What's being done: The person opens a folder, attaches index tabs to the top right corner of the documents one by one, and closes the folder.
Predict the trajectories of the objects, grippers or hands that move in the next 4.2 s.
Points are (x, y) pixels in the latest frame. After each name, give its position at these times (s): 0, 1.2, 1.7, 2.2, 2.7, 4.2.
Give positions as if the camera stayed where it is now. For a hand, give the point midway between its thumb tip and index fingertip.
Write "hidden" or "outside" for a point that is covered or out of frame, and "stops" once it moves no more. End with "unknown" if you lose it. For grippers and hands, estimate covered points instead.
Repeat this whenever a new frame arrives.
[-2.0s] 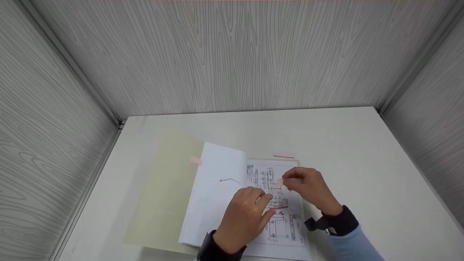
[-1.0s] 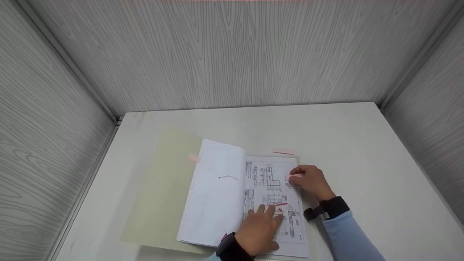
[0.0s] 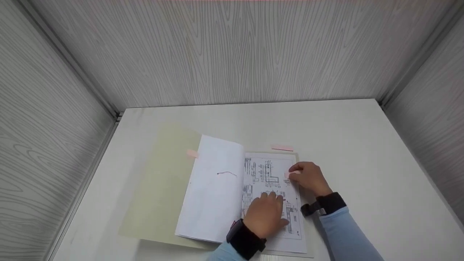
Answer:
left hand: (281, 206) (285, 189) (285, 189) (284, 187) (279, 202) (282, 214)
right hand: (287, 170) (287, 168) (287, 169) (286, 169) (289, 167) (282, 178)

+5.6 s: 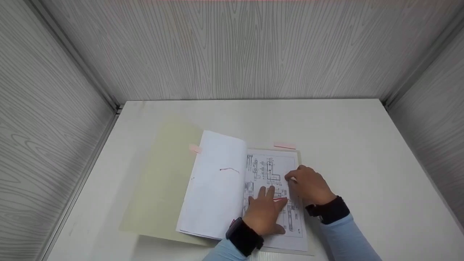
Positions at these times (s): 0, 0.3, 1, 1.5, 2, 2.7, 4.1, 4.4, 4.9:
technical drawing page: (275, 197) (275, 197) (275, 197) (275, 197) (275, 197) (275, 197) (269, 195) stops
right hand: (284, 176) (286, 175) (284, 176) (284, 175) (285, 173) (278, 188) (272, 186) (268, 183) (275, 179)

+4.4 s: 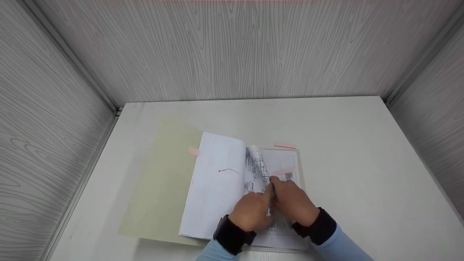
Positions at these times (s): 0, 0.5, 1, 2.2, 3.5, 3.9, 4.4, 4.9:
technical drawing page: (265, 191) (266, 193) (273, 190) (214, 185) stops
left hand: (268, 197) (269, 197) (267, 192) (266, 194) (250, 180) (264, 186) (304, 219) (285, 209)
right hand: (268, 183) (275, 178) (288, 185) (240, 201) (247, 207) (263, 186) (290, 140) (290, 139)

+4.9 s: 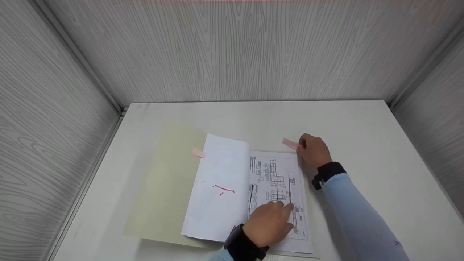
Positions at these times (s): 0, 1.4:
pad of pink index tabs: (291, 144) (282, 188)
left hand: (289, 212) (273, 189)
right hand: (294, 142) (286, 177)

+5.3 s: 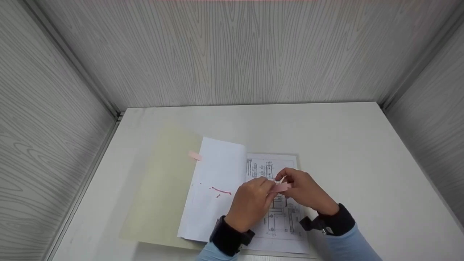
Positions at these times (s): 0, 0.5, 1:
pad of pink index tabs: (282, 186) (282, 186) (285, 176)
right hand: (272, 181) (273, 181) (282, 172)

